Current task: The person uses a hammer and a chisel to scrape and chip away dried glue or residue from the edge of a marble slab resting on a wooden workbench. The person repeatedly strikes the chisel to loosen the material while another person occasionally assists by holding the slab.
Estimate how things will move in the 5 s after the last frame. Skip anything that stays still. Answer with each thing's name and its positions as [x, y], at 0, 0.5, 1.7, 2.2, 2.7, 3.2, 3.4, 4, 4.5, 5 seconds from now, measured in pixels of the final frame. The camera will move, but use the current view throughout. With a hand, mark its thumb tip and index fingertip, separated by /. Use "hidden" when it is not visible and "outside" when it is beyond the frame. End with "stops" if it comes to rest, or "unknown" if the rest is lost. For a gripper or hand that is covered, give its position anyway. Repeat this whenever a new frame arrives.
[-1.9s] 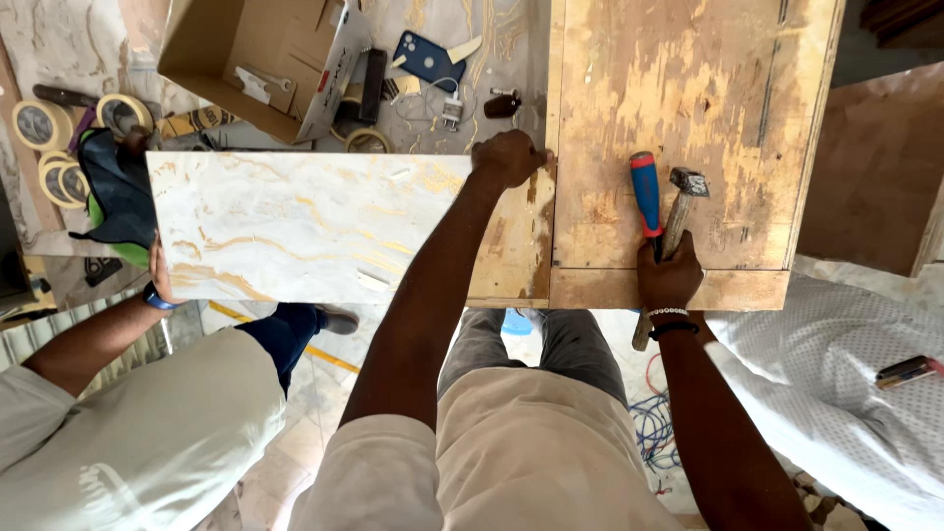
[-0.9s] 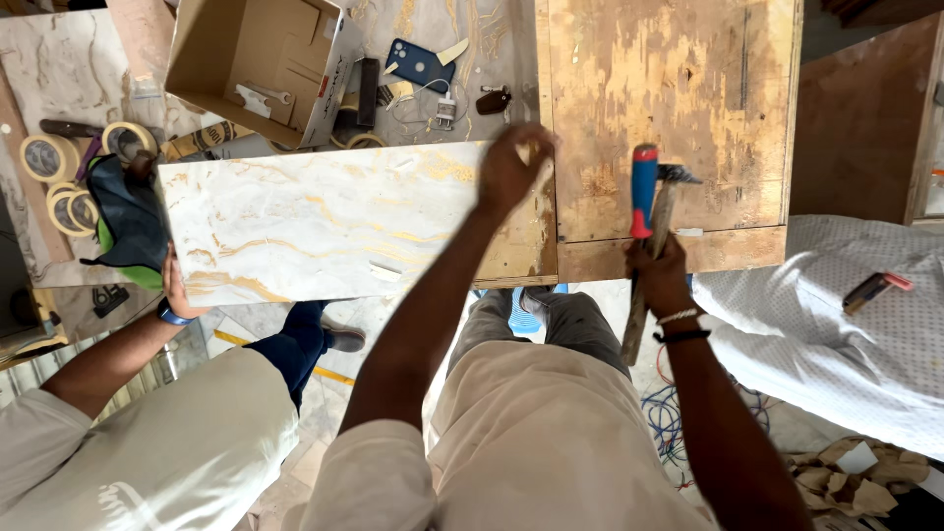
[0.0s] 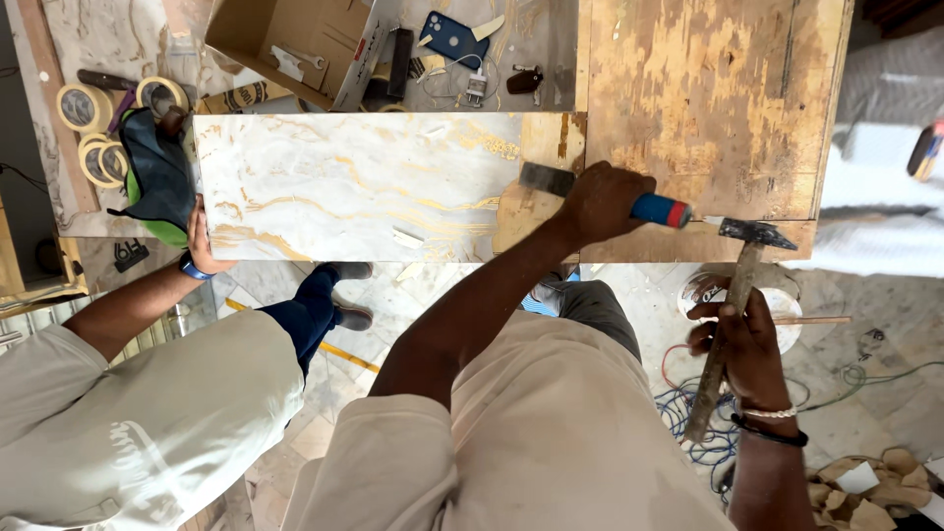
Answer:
chisel with blue and red handle: [608, 198] [612, 181] [601, 171] [597, 178] [595, 210] [598, 177] [596, 176] [591, 177] [583, 181] [574, 186]
hammer with wooden handle: [733, 310] [785, 290] [819, 287] [706, 269] [776, 267] [786, 296] [730, 269] [808, 281] [683, 274] [746, 255]
left hand: [645, 218]/[643, 200] [655, 197]/[649, 179] [646, 183]/[638, 168] [634, 182]/[630, 167] [630, 221]/[631, 203] [639, 184]/[629, 166] [640, 185]/[629, 166] [631, 190]/[623, 172] [626, 187]/[618, 172] [617, 191]/[608, 176]
right hand: [729, 308]/[719, 288] [801, 274]/[785, 266] [859, 240]/[837, 236] [716, 250]/[700, 254] [794, 248]/[774, 249] [821, 266]/[804, 264] [728, 256]/[712, 258] [830, 247]/[811, 256] [692, 253]/[676, 256] [745, 240]/[729, 237]

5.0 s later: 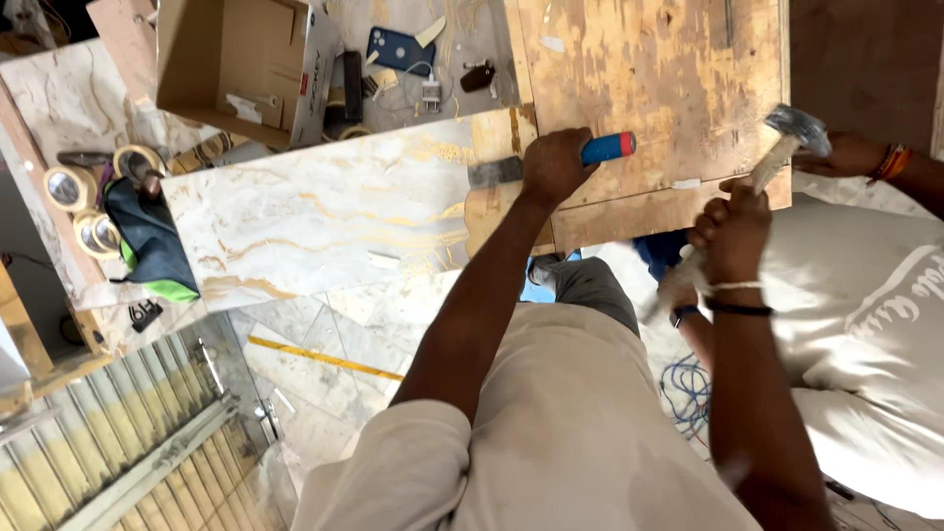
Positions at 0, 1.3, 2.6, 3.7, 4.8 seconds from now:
chisel with blue and red handle: [553, 159] [513, 148] [613, 150] [625, 146] [627, 145]
hammer with wooden handle: [737, 204] [695, 237] [646, 179] [655, 172] [658, 173]
left hand: [597, 157]/[586, 143] [542, 135]/[527, 138] [535, 215]/[491, 179] [483, 191]/[478, 179] [552, 225]/[525, 182]
right hand: [735, 188]/[718, 187] [676, 220]/[671, 229] [622, 185]/[639, 160] [628, 177]/[641, 162] [629, 177]/[643, 161]

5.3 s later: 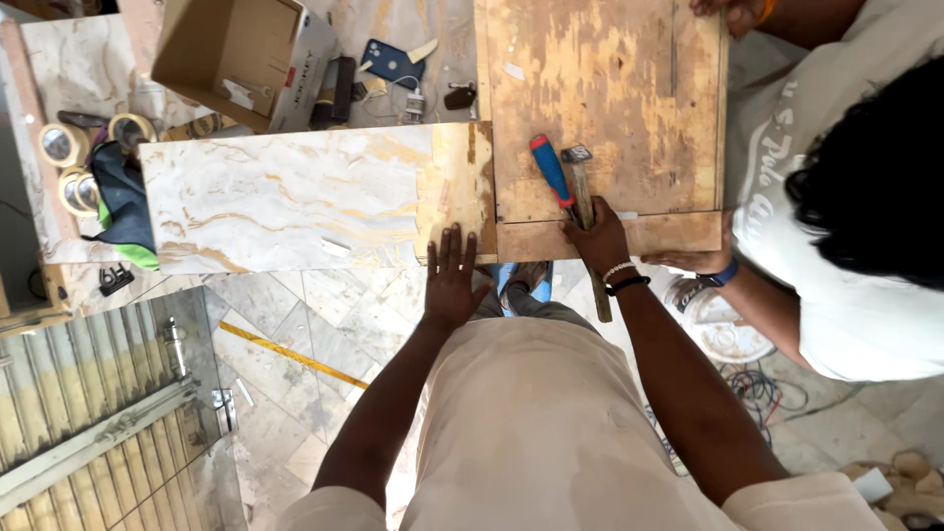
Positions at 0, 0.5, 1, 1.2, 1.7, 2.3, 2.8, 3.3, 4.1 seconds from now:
chisel with blue and red handle: [562, 193] [562, 194] [555, 220] [528, 221] [521, 194] [524, 155] [520, 155] stops
hammer with wooden handle: [587, 221] [588, 219] [584, 245] [562, 262] [624, 274] [667, 239] [651, 222] [628, 232] [603, 241]
left hand: [493, 284]/[470, 234] [502, 281]/[460, 234] [503, 244]/[499, 231] [527, 198]/[527, 202] [572, 214]/[557, 195] [565, 163]/[554, 152] [562, 163]/[552, 150] [563, 162]/[552, 153] [557, 169]/[549, 158]
right hand: [562, 225]/[578, 212] [562, 224]/[579, 210] [561, 251]/[569, 236] [542, 263]/[547, 247] [613, 263]/[604, 257] [664, 232]/[649, 221] [655, 214]/[641, 212] [643, 229]/[619, 238] [595, 230]/[588, 236]

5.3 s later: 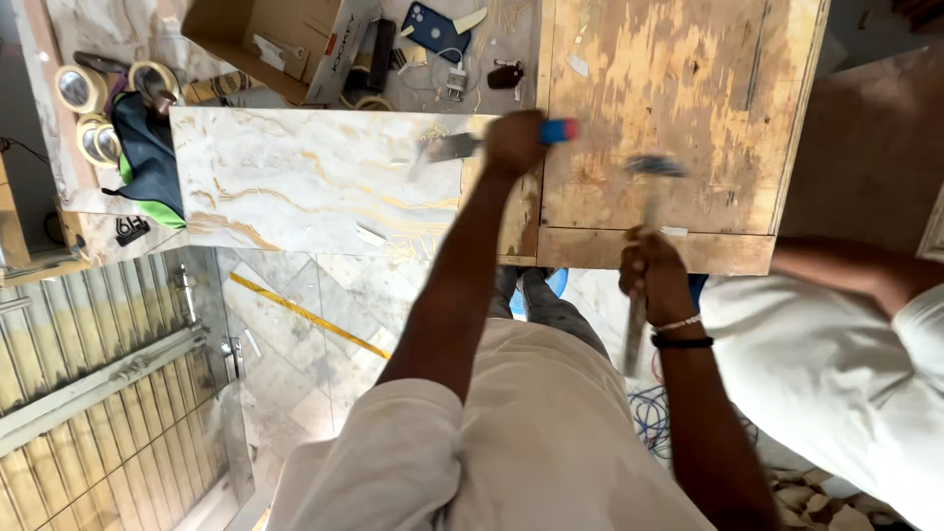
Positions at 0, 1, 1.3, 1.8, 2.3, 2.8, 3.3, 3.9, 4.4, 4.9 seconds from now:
chisel with blue and red handle: [501, 140] [567, 164] [557, 157] [557, 153] [549, 153] [549, 156] [505, 161] [569, 195] [558, 195] [560, 191]
hammer with wooden handle: [645, 248] [745, 250] [770, 250] [681, 244] [650, 249] [656, 252] [641, 261] [851, 282] [697, 286] [731, 283]
left hand: [554, 144]/[544, 138] [613, 177]/[605, 161] [608, 166]/[593, 151] [605, 164]/[593, 151] [598, 162]/[587, 150] [593, 167]/[584, 154] [560, 155]/[548, 148] [620, 208]/[609, 193] [606, 203]/[593, 191] [605, 202]/[595, 188]
right hand: [644, 240]/[631, 243] [742, 247]/[725, 239] [766, 239]/[757, 240] [683, 224]/[666, 224] [656, 233]/[633, 244] [656, 237]/[640, 242] [649, 244]/[632, 248] [873, 264]/[844, 266] [707, 269]/[685, 273] [737, 265]/[723, 261]

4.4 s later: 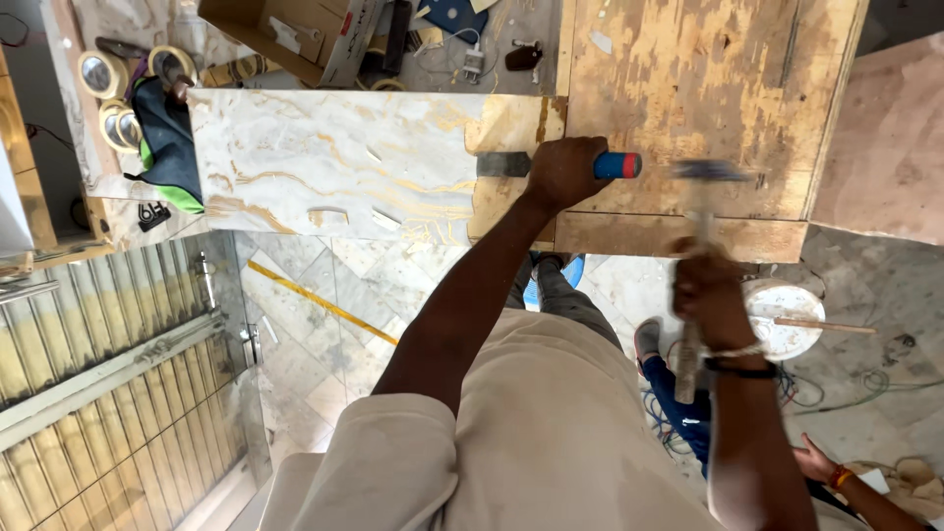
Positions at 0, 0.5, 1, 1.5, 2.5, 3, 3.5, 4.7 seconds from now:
chisel with blue and red handle: [561, 165] [563, 162] [557, 159] [556, 159] [554, 165] [556, 199] [559, 177] [558, 200]
hammer with wooden handle: [698, 265] [733, 263] [784, 254] [766, 262] [768, 266] [750, 263] [708, 270] [823, 332]
left hand: [609, 175]/[597, 161] [608, 175]/[599, 159] [600, 175]/[593, 161] [598, 173]/[592, 162] [590, 174]/[586, 165] [602, 216]/[595, 198] [607, 176]/[597, 160] [602, 216]/[597, 196]
right hand: [709, 248]/[686, 251] [741, 245]/[726, 241] [790, 232]/[772, 225] [800, 242]/[778, 243] [794, 246]/[774, 245] [769, 237]/[746, 237] [724, 242]/[701, 244] [860, 291]/[834, 292]

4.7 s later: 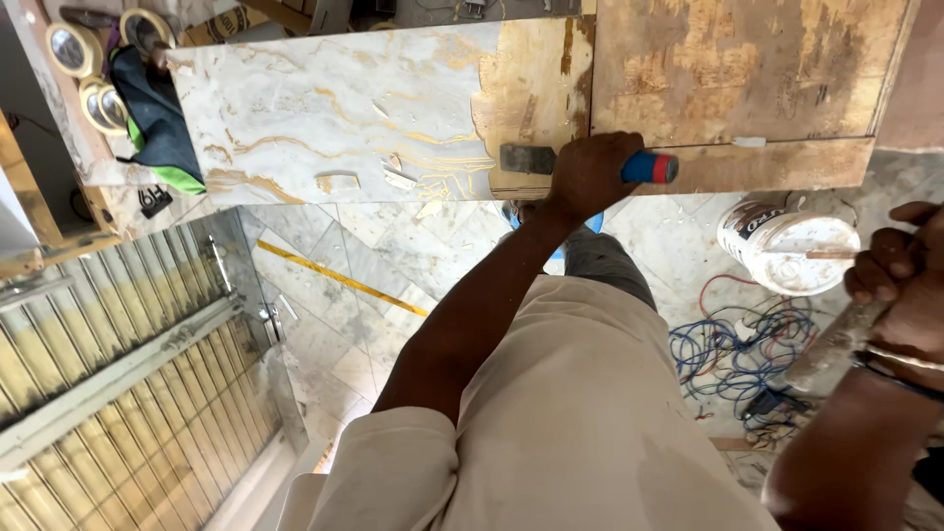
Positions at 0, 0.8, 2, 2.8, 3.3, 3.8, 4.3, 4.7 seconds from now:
chisel with blue and red handle: [590, 164] [548, 202] [640, 241] [667, 234] [723, 254] [800, 259] [725, 398] [739, 453]
hammer with wooden handle: [892, 288] [763, 251] [655, 274] [676, 273] [732, 282] [804, 275] [716, 421] [724, 474]
left hand: [639, 177]/[633, 156] [586, 220]/[568, 197] [565, 192]/[537, 145] [554, 217]/[538, 168] unknown
right hand: [936, 239]/[906, 243] [774, 243]/[747, 229] [636, 270]/[642, 262] [660, 262]/[662, 258] [718, 278]/[718, 267] [773, 286]/[792, 265] [704, 410]/[711, 406] [715, 458]/[723, 456]

